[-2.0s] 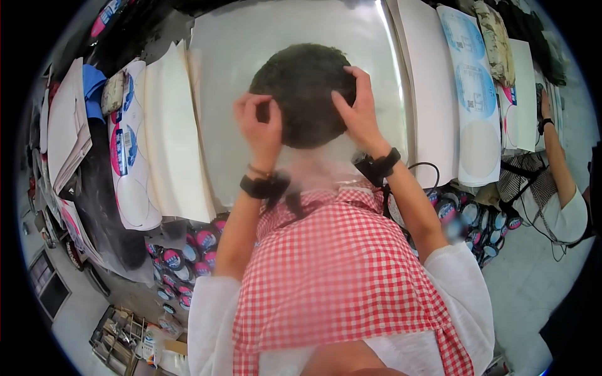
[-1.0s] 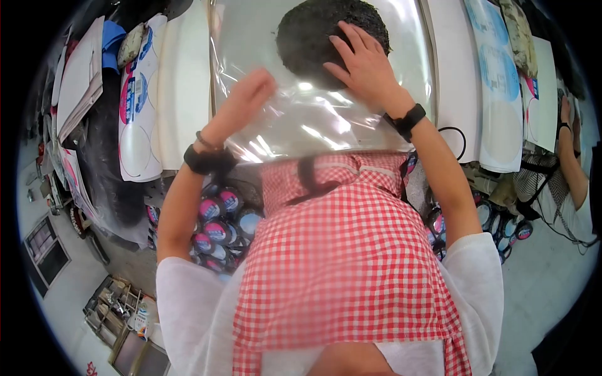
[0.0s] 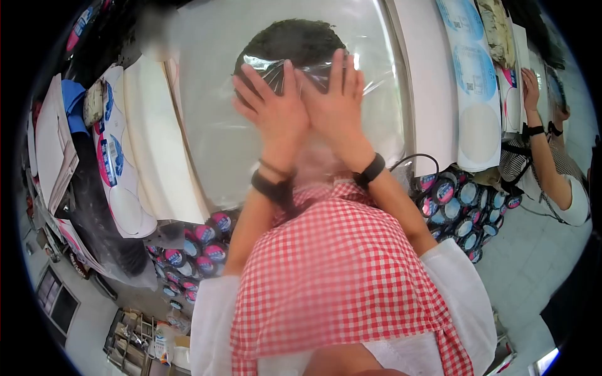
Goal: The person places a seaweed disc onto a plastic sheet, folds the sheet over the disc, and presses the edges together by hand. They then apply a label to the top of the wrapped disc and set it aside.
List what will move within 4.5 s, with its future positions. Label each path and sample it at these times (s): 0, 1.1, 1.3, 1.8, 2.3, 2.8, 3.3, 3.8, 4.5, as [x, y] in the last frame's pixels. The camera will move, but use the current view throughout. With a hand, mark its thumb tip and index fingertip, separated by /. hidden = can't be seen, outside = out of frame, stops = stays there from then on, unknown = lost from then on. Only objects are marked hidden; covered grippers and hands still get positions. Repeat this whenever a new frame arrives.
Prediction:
clear plastic sheet: [293, 80] [293, 69] [292, 70] [291, 71] [288, 73] [289, 70] [288, 69] [289, 71] [291, 73]
round light blue label: [475, 71] [475, 71] [475, 71] [475, 71] [475, 71] [475, 71] [480, 71] [472, 62] [284, 67]
left hand: [293, 89]/[275, 64] [298, 72]/[282, 53] [297, 79]/[276, 64] [299, 71]/[277, 46] [304, 62]/[309, 42] [302, 62]/[307, 52] [305, 59]/[307, 48] [303, 62]/[286, 35] [296, 77]/[275, 51]
right hand: [306, 96]/[311, 68] [296, 72]/[302, 35] [293, 78]/[293, 52] [290, 68]/[285, 44] [312, 79]/[326, 44] [460, 81]/[465, 77] [463, 74]/[470, 71] [440, 91]/[447, 66] [279, 60]/[284, 31]

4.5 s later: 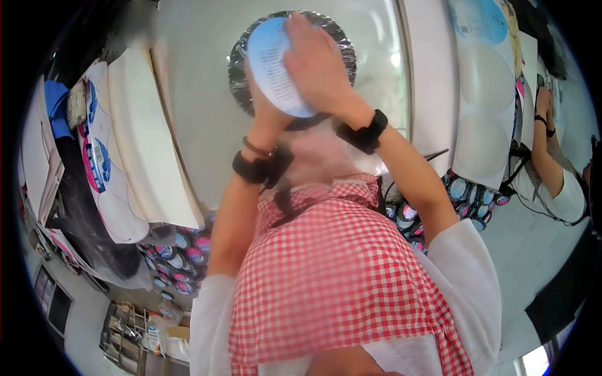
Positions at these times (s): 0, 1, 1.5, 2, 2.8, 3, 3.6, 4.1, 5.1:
dark round seaweed disc: [292, 70] [260, 58] [280, 70] [287, 69] [270, 63] [83, 220] hidden hidden hidden
dark round seaweed disc: hidden hidden hidden hidden hidden hidden outside [306, 85] [299, 77]
clear plastic sheet: [292, 70] [260, 58] [280, 70] [287, 69] [270, 63] [83, 220] hidden hidden hidden
clear plastic sheet: hidden hidden hidden hidden hidden [286, 73] [286, 73] [286, 73] [292, 96]
round pink and blue label: [95, 164] [95, 164] [95, 164] [55, 300] [274, 63] [84, 215] hidden hidden hidden
left hand: [298, 77]/[277, 47] [163, 122]/[160, 114] [108, 159]/[106, 159] [71, 270]/[74, 272] [238, 55]/[212, 37] [92, 202]/[73, 164] [130, 120]/[161, 71] [261, 86]/[243, 63] [247, 159]/[242, 154]
right hand: [282, 60]/[288, 26] [305, 116]/[283, 92] [298, 133]/[274, 109] [335, 82]/[353, 47] [325, 75]/[337, 45] outside outside [345, 92]/[358, 63] [292, 115]/[296, 89]

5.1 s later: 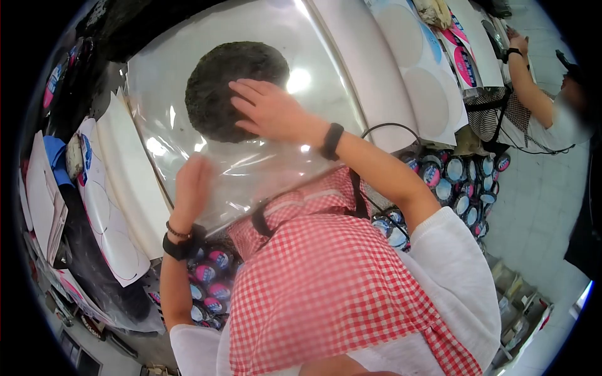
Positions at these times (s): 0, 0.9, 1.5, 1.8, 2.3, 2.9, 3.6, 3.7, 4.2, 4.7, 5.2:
dark round seaweed disc: [237, 91] [234, 89] [224, 85] [224, 85] [225, 85] [223, 83] [223, 83] [226, 82] stops
clear plastic sheet: [243, 113] [235, 99] [222, 88] [223, 85] [226, 80] stops
left hand: [216, 175]/[211, 172] [240, 103]/[220, 85] [232, 107]/[211, 87] [235, 101]/[214, 85] [225, 102]/[216, 85] [217, 99]/[207, 83] [230, 75]/[209, 50] [229, 73]/[218, 49] [240, 77]/[238, 66] [237, 74]/[235, 71] [235, 75]/[234, 70]
right hand: [240, 124]/[237, 102] [290, 129]/[288, 98] [255, 111]/[257, 82] [233, 101]/[230, 76] [226, 98]/[233, 76] [214, 95]/[220, 64] [219, 87]/[216, 67] [225, 84]/[221, 58] [294, 73]/[291, 49] [379, 13]/[383, 6] [377, 3]/outside

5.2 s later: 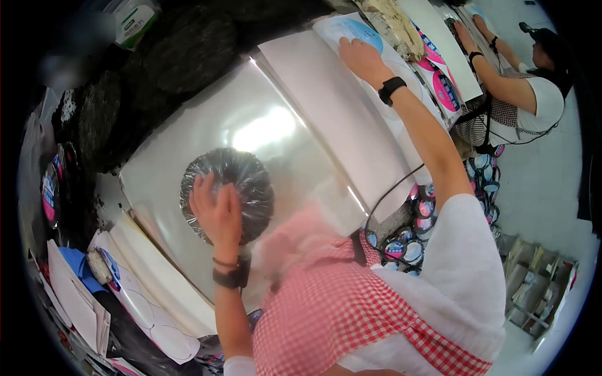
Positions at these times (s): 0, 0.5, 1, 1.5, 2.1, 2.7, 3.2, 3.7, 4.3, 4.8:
dark round seaweed disc: [227, 196] [225, 202] [223, 203] [222, 202] [221, 206] [225, 214] [226, 206] [232, 202] [224, 206] [182, 237]
clear plastic sheet: [227, 196] [225, 202] [223, 203] [222, 202] [221, 206] [225, 214] [226, 206] [232, 202] [224, 206] [182, 237]
round light blue label: [353, 36] [379, 27] [218, 202] [217, 204] [219, 204] hidden hidden hidden hidden hidden
round pink and blue label: [110, 271] [110, 271] [110, 271] [110, 271] [110, 271] [111, 272] [94, 316] hidden [224, 203] [181, 238]
left hand: [230, 190]/[228, 185] [227, 190]/[197, 176] [235, 199]/[219, 188] [229, 205]/[207, 192] [175, 243]/[167, 221] [123, 270]/[124, 270] [110, 266]/[108, 266] [104, 369]/[106, 367] [251, 237]/[235, 215] [152, 267]/[149, 254]
right hand: [345, 53]/[346, 46] [378, 66]/[373, 63] [254, 199]/[229, 199] [208, 199]/[197, 171] [220, 244]/[200, 231] [257, 248]/[233, 240] [237, 224]/[214, 202] [263, 209]/[256, 167] [262, 205]/[249, 169] [220, 190]/[212, 163]

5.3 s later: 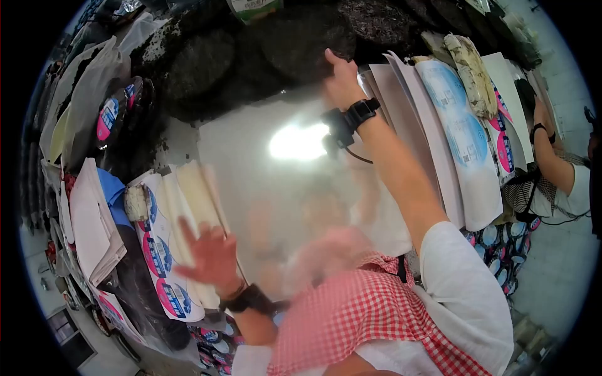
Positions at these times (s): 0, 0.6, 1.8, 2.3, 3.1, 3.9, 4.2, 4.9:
dark round seaweed disc: [306, 42] [328, 217] [314, 211] [306, 208] [310, 206] [314, 198] stops
left hand: [173, 273]/[179, 213] [296, 209]/[282, 193] [305, 283]/[297, 272] [327, 213]/[318, 190] [327, 213]/[317, 191] [192, 177]/[185, 168] [168, 194]/[155, 172] [475, 175]/[458, 155]
right hand: [330, 50]/[330, 52] [349, 197]/[371, 175] [333, 230]/[327, 216] [294, 173]/[291, 168] [285, 168]/[293, 163] [291, 199]/[281, 182] [464, 230]/[479, 213] [471, 216]/[469, 211]

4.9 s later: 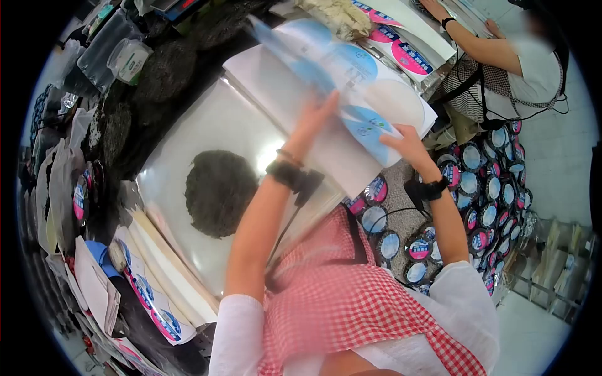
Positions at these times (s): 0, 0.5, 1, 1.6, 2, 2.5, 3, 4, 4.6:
sheet of light blue labels: [325, 94] [344, 79] [345, 74] [340, 76] [340, 73] [341, 69] [336, 71] [342, 68] [342, 70]
cream wrapped weight block: [334, 14] [334, 14] [334, 14] [334, 14] [325, 10] [328, 12] [334, 11] [315, 1] [313, 0]
left hand: [336, 90]/[326, 85] [287, 98]/[281, 100] [321, 75]/[313, 81] [356, 85]/[355, 66] [361, 83]/[359, 65] [359, 73]/[365, 60] [334, 53]/[332, 37] [328, 37]/[313, 24] [327, 37]/[313, 23]
right hand: [383, 137]/[384, 133] [411, 114]/[414, 114] [411, 116]/[411, 114] [406, 84]/[402, 67] [333, 32]/[348, 7] [336, 31]/[350, 7] [289, 20]/[284, 21] [285, 16]/[284, 16] [285, 16]/[283, 15]

